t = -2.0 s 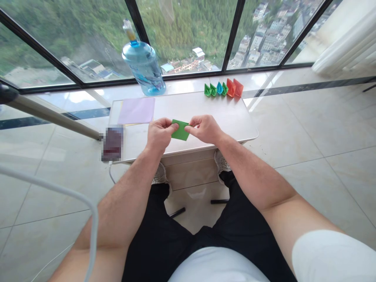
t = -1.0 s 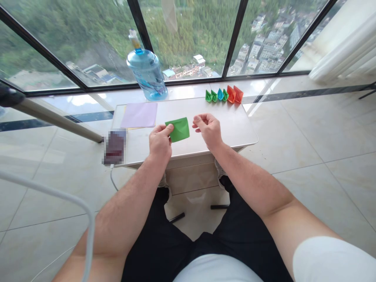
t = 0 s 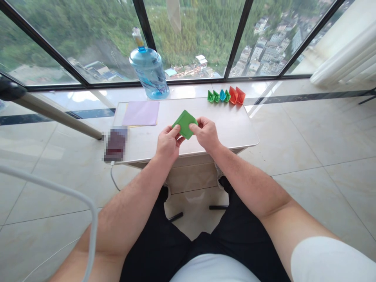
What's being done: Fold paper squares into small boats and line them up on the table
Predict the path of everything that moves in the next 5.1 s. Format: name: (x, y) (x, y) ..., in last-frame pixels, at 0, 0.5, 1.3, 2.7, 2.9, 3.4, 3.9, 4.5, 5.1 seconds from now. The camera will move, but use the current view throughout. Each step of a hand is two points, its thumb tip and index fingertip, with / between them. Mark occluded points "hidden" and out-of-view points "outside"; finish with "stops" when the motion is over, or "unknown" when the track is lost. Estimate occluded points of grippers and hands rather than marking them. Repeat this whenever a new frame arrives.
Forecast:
green folded paper: (186, 124) (186, 126) (187, 138) (187, 142) stops
left hand: (182, 124)/(177, 128) (194, 134)/(190, 129) (192, 132)/(185, 135) (187, 136)/(188, 139) (187, 135)/(188, 140) (189, 135)/(187, 139) (194, 133)/(188, 138) (190, 129)/(185, 133) (188, 130)/(184, 134)
right hand: (190, 124)/(193, 127) (190, 122)/(194, 126) (188, 129)/(188, 131) (189, 135)/(185, 136) (189, 134)/(184, 136) (190, 135)/(186, 135) (190, 130)/(189, 132) (185, 129)/(187, 128) (186, 129)/(190, 134)

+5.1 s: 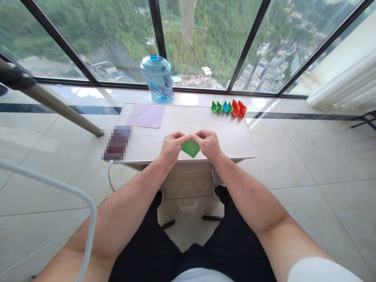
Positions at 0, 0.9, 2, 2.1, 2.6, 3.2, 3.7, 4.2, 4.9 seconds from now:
green folded paper: (190, 146) (189, 143) (187, 133) (187, 133) (189, 131) (191, 134) (193, 134) (196, 134) (192, 131)
left hand: (192, 137)/(187, 140) (188, 134)/(184, 137) (185, 133)/(180, 127) (186, 135)/(180, 127) (184, 135)/(181, 126) (188, 137)/(183, 132) (190, 137)/(186, 133) (193, 140)/(190, 135) (184, 133)/(182, 130)
right hand: (189, 135)/(193, 140) (192, 133)/(197, 138) (189, 140)/(192, 140) (191, 137)/(196, 140) (195, 133)/(198, 128) (196, 133)/(195, 135) (196, 136)/(195, 136) (194, 138)/(198, 139) (203, 137)/(196, 131)

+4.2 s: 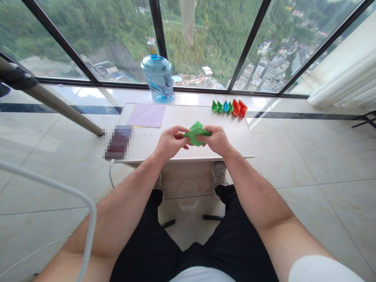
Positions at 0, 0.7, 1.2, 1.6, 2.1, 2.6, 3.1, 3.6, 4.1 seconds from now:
green folded paper: (197, 133) (193, 131) (193, 131) (192, 131) (192, 130) (192, 130) (191, 132) (189, 131) (186, 127)
left hand: (194, 139)/(191, 135) (185, 132)/(183, 129) (185, 133)/(184, 130) (184, 132)/(183, 129) (183, 133)/(183, 129) (181, 133)/(180, 132) (181, 133)/(178, 134) (189, 134)/(180, 127) (184, 129)/(175, 126)
right hand: (195, 138)/(199, 139) (204, 136)/(197, 131) (202, 135)/(195, 131) (204, 137)/(195, 131) (203, 136)/(195, 130) (203, 135)/(197, 134) (203, 139)/(197, 139) (194, 135)/(196, 124) (187, 137)/(193, 143)

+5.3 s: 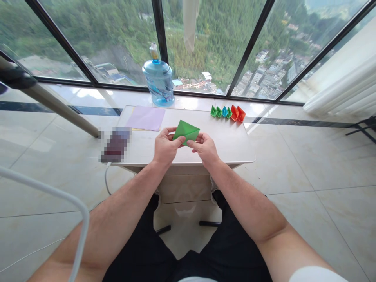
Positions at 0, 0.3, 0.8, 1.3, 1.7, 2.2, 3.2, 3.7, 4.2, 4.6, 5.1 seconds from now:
green folded paper: (186, 132) (187, 135) (186, 134) (189, 131) (189, 131) (186, 134) (185, 135) (185, 136) (187, 136) (189, 135) (194, 134)
left hand: (188, 137)/(179, 130) (191, 140)/(184, 133) (190, 139)/(181, 133) (188, 137)/(182, 141) (185, 134)/(180, 139) (190, 140)/(186, 140) (189, 139)/(186, 138) (190, 141)/(187, 138) (190, 140)/(188, 139) (191, 140)/(188, 141) (189, 138)/(186, 142)
right hand: (186, 141)/(193, 137) (183, 142)/(188, 140) (183, 142)/(192, 139) (188, 140)/(193, 136) (187, 139)/(193, 136) (183, 143)/(188, 139) (193, 133)/(195, 137) (196, 133)/(197, 138) (193, 135)/(196, 140) stops

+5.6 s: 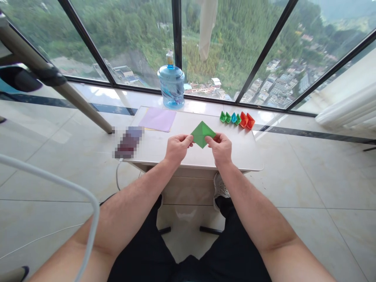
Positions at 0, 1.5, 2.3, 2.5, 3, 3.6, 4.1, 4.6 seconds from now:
green folded paper: (203, 134) (201, 139) (198, 142) (198, 142) (196, 146) (198, 143) (199, 145) (197, 148)
left hand: (195, 135)/(194, 140) (194, 137)/(192, 135) (189, 138)/(188, 135) (192, 135)/(190, 131) (200, 140)/(196, 140) (201, 139)/(196, 138) (202, 142)/(198, 142) (204, 142)/(199, 144)
right hand: (206, 136)/(210, 135) (206, 138)/(205, 140) (210, 144)/(206, 141) (209, 143)/(205, 141) (205, 142)/(203, 143) (204, 139)/(205, 138) (203, 139)/(203, 141) (200, 142)/(201, 142)

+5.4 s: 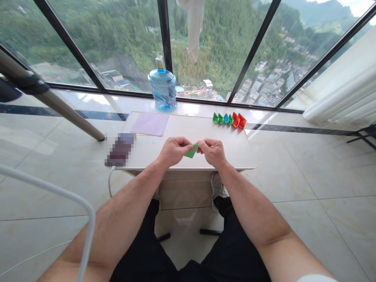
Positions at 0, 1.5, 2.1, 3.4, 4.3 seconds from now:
green folded paper: (192, 150) (192, 146) (192, 148) (190, 150) (185, 146)
left hand: (196, 146)/(192, 149) (194, 142)/(189, 142) (193, 138)/(188, 144) (189, 140)/(182, 145) (189, 140)/(183, 142)
right hand: (197, 141)/(196, 149) (194, 145)/(197, 146) (194, 145)/(196, 148) (192, 148)/(195, 151) (192, 145)/(197, 149)

